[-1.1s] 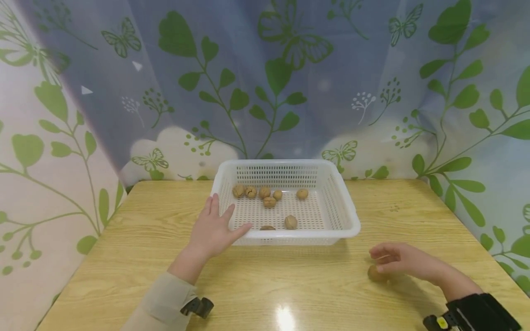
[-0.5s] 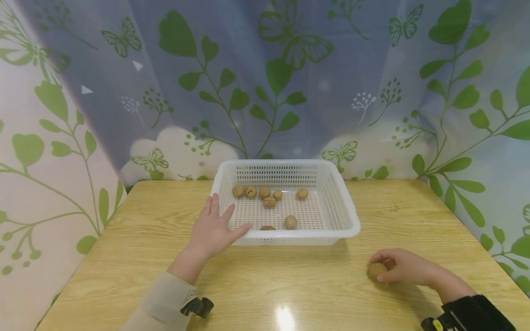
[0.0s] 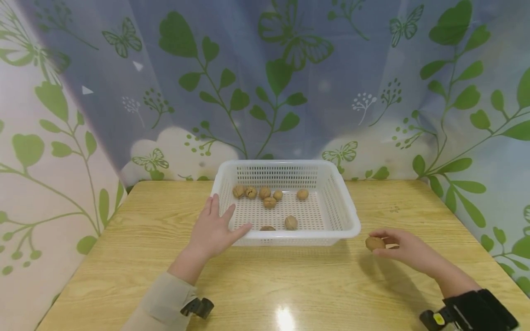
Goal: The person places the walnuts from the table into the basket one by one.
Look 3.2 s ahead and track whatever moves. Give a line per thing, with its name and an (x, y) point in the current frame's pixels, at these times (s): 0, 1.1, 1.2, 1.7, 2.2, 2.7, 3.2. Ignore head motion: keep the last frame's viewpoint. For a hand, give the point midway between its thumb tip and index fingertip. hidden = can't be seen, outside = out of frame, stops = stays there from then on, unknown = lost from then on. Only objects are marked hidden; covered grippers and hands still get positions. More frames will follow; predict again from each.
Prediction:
brown walnut: (375, 244) (358, 212) (351, 206) (328, 190) (313, 179) (304, 165) (300, 164)
right hand: (365, 237) (350, 209) (344, 203) (321, 189) (308, 177) (300, 165) (296, 163)

